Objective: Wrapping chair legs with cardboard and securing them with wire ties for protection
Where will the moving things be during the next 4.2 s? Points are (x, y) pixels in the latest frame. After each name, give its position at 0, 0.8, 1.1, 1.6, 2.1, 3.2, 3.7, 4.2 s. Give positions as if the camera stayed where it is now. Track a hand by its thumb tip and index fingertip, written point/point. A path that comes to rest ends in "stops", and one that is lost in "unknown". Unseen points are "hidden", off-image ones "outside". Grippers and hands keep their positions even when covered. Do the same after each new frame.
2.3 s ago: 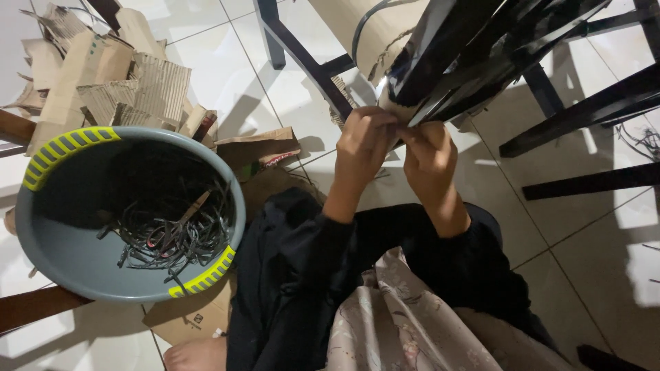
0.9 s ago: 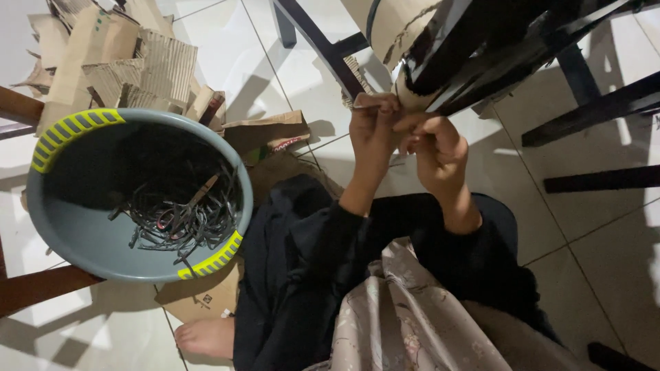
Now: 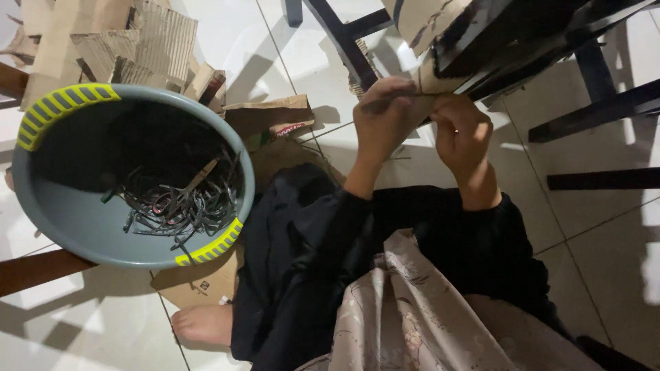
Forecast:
left hand: (412, 92)/(408, 90) (420, 98)/(417, 113) (424, 107)/(422, 102) (426, 111)/(407, 79) (424, 115)/(404, 90) (411, 107)/(402, 106) (277, 197)/(269, 184) (232, 229)/(222, 232)
right hand: (440, 104)/(434, 118) (418, 126)/(427, 119) (438, 103)/(441, 110) (442, 102)/(435, 103) (441, 105)/(438, 111) (442, 106)/(447, 108) (307, 171)/(304, 165) (244, 198)/(234, 198)

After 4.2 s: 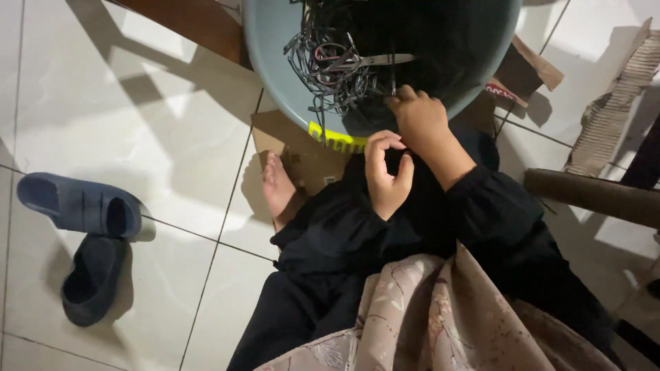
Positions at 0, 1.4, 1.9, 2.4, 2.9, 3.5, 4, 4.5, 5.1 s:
black tie strip: hidden (592, 235) (634, 248) (633, 248) (654, 256) outside outside outside outside
looped black tie strip: hidden (600, 238) (651, 250) hidden hidden (633, 250) stops
left hand: (405, 152)/(402, 149) (588, 213)/(584, 217) (636, 244)/(622, 233) (628, 249)/(618, 235) (653, 256)/(644, 249) outside outside outside outside
right hand: (403, 116)/(392, 107) (593, 245)/(576, 247) (626, 249)/(647, 240) (629, 251)/(645, 243) outside/(658, 255) (651, 280)/(659, 282) outside outside outside

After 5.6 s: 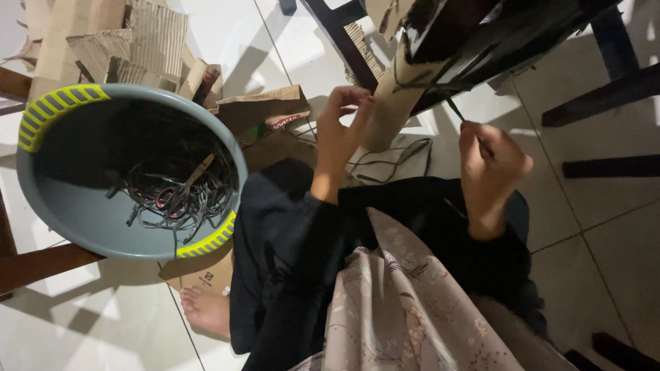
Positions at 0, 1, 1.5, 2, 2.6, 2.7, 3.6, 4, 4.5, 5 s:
black tie strip: (454, 107) (371, 87) (387, 126) (385, 127) (382, 124) (382, 125) (380, 123) (384, 129) (385, 124) (381, 122)
left hand: (369, 99)/(366, 97) (337, 81)/(344, 71) (354, 139)/(361, 137) (388, 155)/(387, 159) (394, 143)/(404, 140) (389, 141)/(398, 135) (382, 128)/(363, 107) (373, 131)/(374, 133) (360, 120)/(373, 97) (371, 141)/(366, 148)
right hand: (473, 125)/(463, 139) (430, 106)/(417, 105) (405, 129)/(405, 129) (388, 136)/(400, 133) (393, 155)/(391, 151) (407, 154)/(402, 137) (393, 138)/(389, 140) (399, 140)/(394, 138) (407, 132)/(400, 137) (405, 134)/(400, 139)

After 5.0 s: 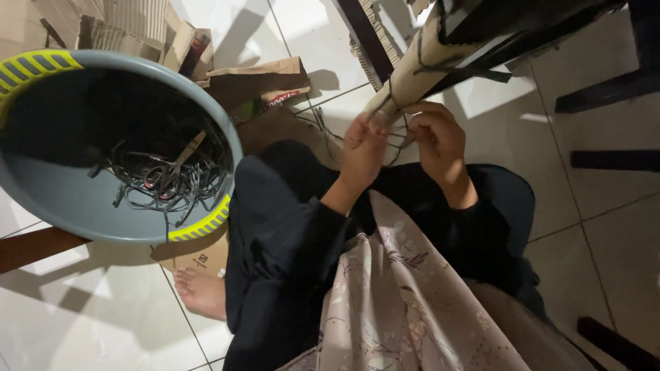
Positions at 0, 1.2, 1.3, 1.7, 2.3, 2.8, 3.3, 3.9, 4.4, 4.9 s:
left hand: (381, 126)/(375, 134) (338, 70)/(354, 71) (351, 78)/(348, 60) (374, 98)/(384, 104) (393, 109)/(397, 106) (384, 109)/(392, 104) (387, 109)/(385, 110) (390, 130)/(399, 105) (379, 118)/(378, 90) (392, 115)/(384, 108)
right hand: (419, 120)/(413, 126) (414, 118)/(405, 112) (413, 118)/(408, 119) (410, 113)/(409, 120) (392, 121)/(391, 125) (411, 112)/(407, 111) (406, 110)/(402, 110) (395, 112)/(392, 121) (397, 114)/(391, 111) (406, 111)/(400, 107)

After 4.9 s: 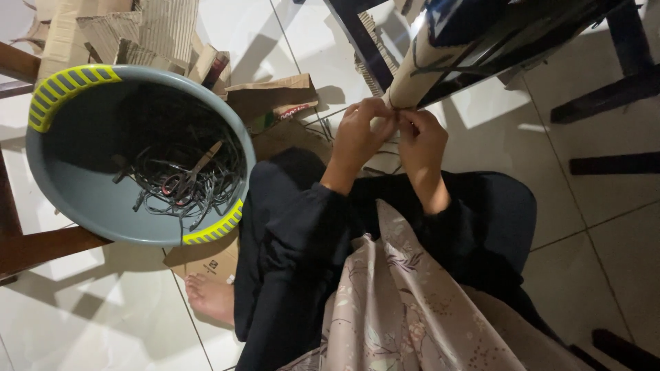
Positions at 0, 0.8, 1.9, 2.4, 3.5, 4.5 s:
black tie strip: hidden (381, 154) (403, 164) (426, 153) (413, 151) (441, 124)
left hand: (393, 119)/(386, 111) (358, 152)/(357, 134) (383, 156)/(391, 165) (374, 144)/(376, 150) (372, 143)/(382, 148) (368, 137)/(362, 130)
right hand: (407, 116)/(401, 112) (412, 160)/(412, 154) (411, 163)/(417, 164) (467, 155)/(469, 156) (450, 155)/(443, 154) (465, 137)/(460, 137)

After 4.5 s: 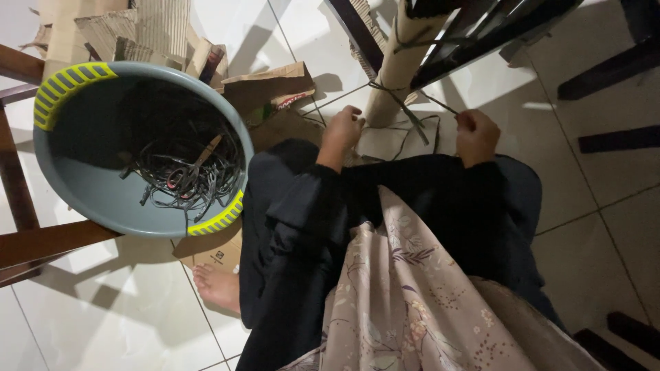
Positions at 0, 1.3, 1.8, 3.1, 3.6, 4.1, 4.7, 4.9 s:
black tie strip: (438, 103) (399, 113) (388, 124) (379, 117) (373, 125) (368, 117) (382, 122) (381, 124)
left hand: (364, 120)/(358, 113) (347, 133)/(348, 126) (374, 143)/(379, 137) (376, 114)/(375, 111) (374, 128)/(371, 127) (361, 109)/(365, 114) (373, 107)/(378, 107) (371, 101)/(376, 114)
right hand: (464, 114)/(459, 115) (410, 116)/(406, 120) (393, 130)/(395, 137) (380, 121)/(377, 127) (382, 124)/(379, 127) (388, 120)/(387, 119) (399, 124)/(393, 122) (399, 126)/(393, 125)

